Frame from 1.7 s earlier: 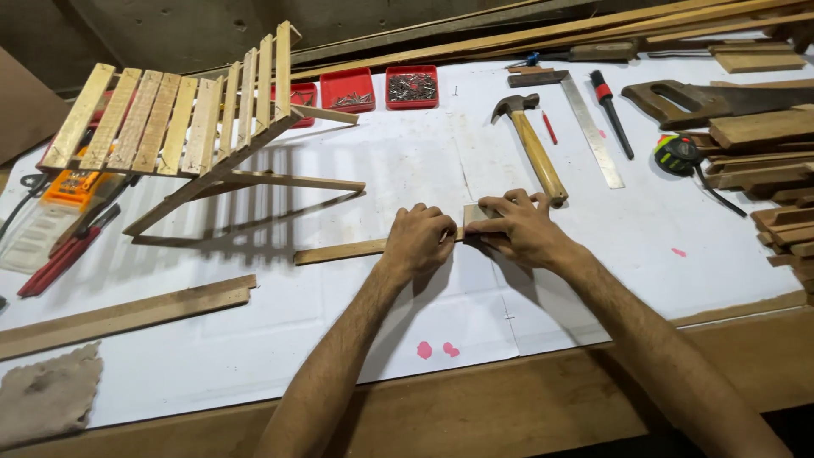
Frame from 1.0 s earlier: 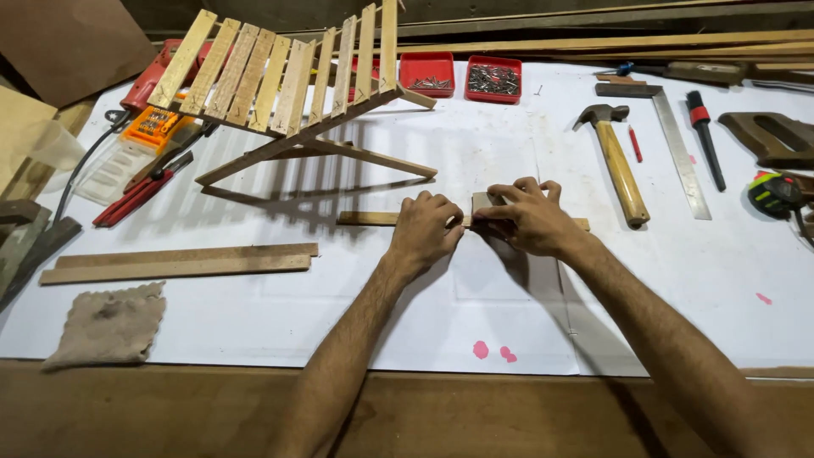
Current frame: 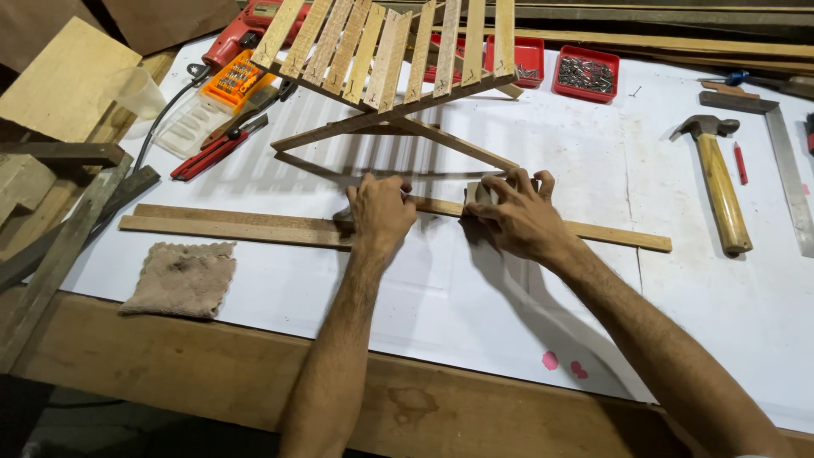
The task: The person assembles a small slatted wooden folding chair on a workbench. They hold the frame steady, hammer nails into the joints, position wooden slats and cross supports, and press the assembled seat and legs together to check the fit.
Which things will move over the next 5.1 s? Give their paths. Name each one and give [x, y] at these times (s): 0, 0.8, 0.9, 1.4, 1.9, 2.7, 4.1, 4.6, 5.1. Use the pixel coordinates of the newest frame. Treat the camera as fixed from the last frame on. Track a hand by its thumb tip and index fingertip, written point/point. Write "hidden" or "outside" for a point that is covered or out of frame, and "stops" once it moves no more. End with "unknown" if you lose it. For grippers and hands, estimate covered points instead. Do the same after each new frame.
thin wooden slat: [524, 221] [533, 223] [543, 224] [594, 232] [597, 248] [615, 264] [603, 261] [603, 260] [595, 250]
small sanding block: [481, 198] [438, 194] [442, 194] [578, 207] [748, 273] [763, 276] [745, 262] [753, 262] [715, 260]
left hand: [406, 200]/[403, 194] [406, 205]/[407, 201] [410, 209]/[409, 206] [552, 235]/[548, 220] [650, 256]/[643, 250] [687, 279]/[685, 271] [660, 266]/[663, 259] [661, 267]/[662, 258] [653, 262]/[651, 257]
right hand: [479, 230]/[471, 213] [439, 232]/[428, 211] [446, 228]/[436, 207] [562, 232]/[561, 211] [733, 290]/[722, 274] [731, 305]/[728, 280] [721, 289]/[718, 265] [724, 290]/[721, 266] [690, 292]/[691, 268]

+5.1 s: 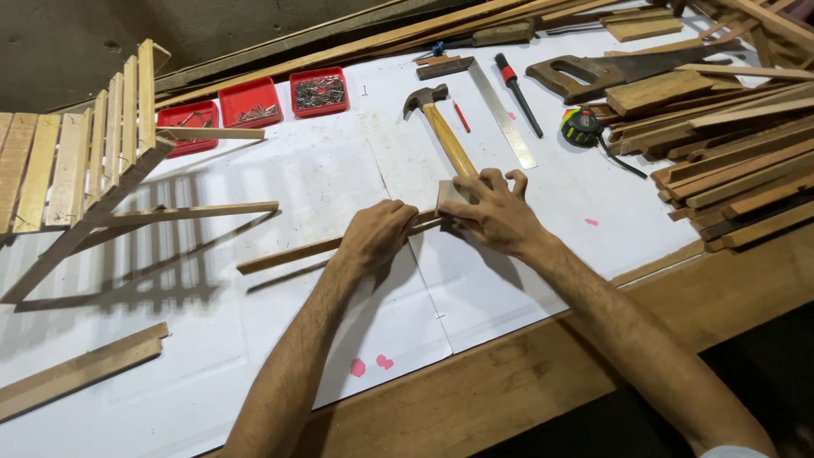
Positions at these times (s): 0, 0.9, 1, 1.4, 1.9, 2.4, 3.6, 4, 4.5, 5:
thin wooden slat: [366, 234] [350, 237] [352, 238] [353, 237] [354, 239] [355, 241] [352, 243] [324, 257] [316, 261] [297, 262]
small sanding block: [454, 197] [433, 203] [430, 203] [433, 202] [435, 205] [447, 203] [402, 215] [338, 236] [275, 256] [202, 267]
left hand: [411, 222]/[411, 218] [394, 227]/[393, 226] [393, 227]/[392, 225] [391, 225]/[390, 226] [391, 227]/[389, 228] [391, 227]/[389, 230] [341, 252]/[338, 244] [241, 269]/[235, 269] [233, 274]/[203, 278] [163, 294]/[151, 281]
right hand: [452, 230]/[443, 211] [432, 234]/[423, 219] [429, 231]/[418, 220] [435, 225]/[423, 221] [436, 233]/[423, 222] [454, 229]/[439, 219] [407, 239]/[395, 231] [351, 265]/[335, 259] [288, 283]/[273, 277] [215, 298]/[203, 286]

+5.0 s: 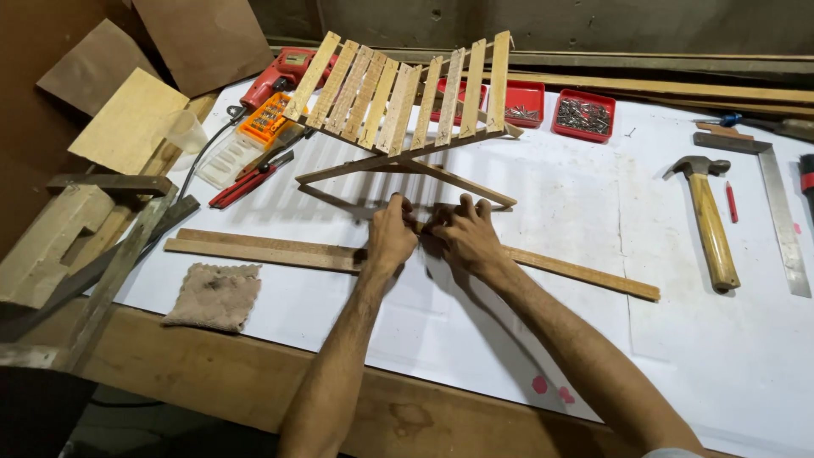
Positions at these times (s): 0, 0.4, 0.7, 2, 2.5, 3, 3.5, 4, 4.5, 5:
thin wooden slat: [521, 256] [520, 258] [522, 261] [536, 260] [534, 250] [544, 247] [537, 246] [546, 240] [546, 244] [555, 242]
small sanding block: [440, 219] [434, 219] [436, 221] [438, 216] [444, 215] [445, 215] [473, 220] [510, 220] [569, 235] [612, 245]
left hand: [409, 225]/[407, 211] [407, 226]/[408, 215] [412, 225]/[412, 216] [427, 243]/[412, 201] [423, 241]/[412, 203] [431, 247]/[421, 213] [436, 237]/[438, 228] [475, 253]/[476, 237] [499, 258]/[494, 234] [574, 258]/[577, 250]
right hand: [437, 248]/[432, 234] [433, 245]/[430, 237] [427, 246]/[428, 240] [435, 237]/[427, 226] [449, 249]/[436, 231] [448, 241]/[439, 235] [486, 245]/[462, 234] [513, 243]/[498, 232] [573, 261]/[553, 249] [619, 272]/[597, 255]

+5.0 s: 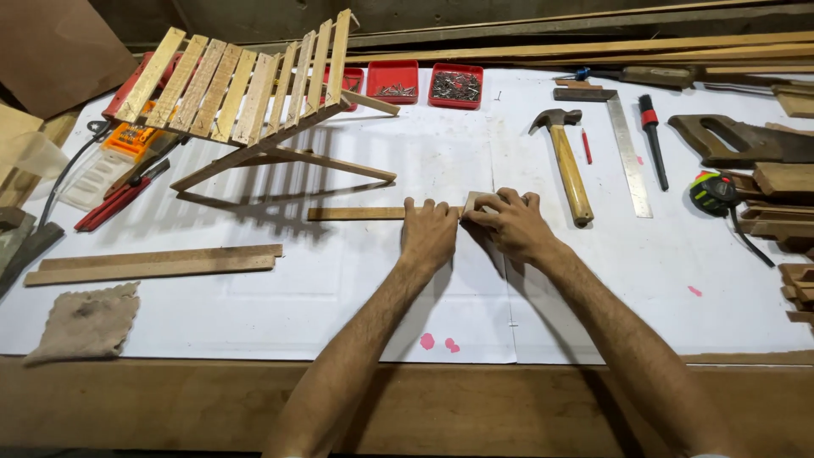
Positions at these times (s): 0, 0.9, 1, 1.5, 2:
thin wooden slat: [426, 212] [419, 215] [397, 210] [236, 235] [161, 250]
small sanding block: [477, 206] [506, 202] [483, 200] [327, 224] [248, 227]
left hand: [444, 225]/[448, 217] [440, 225]/[442, 222] [427, 220]/[427, 221] [272, 236]/[276, 235] [185, 248]/[196, 244]
right hand: [487, 230]/[466, 218] [504, 227]/[494, 211] [482, 228]/[473, 209] [352, 242]/[322, 230] [268, 248]/[247, 236]

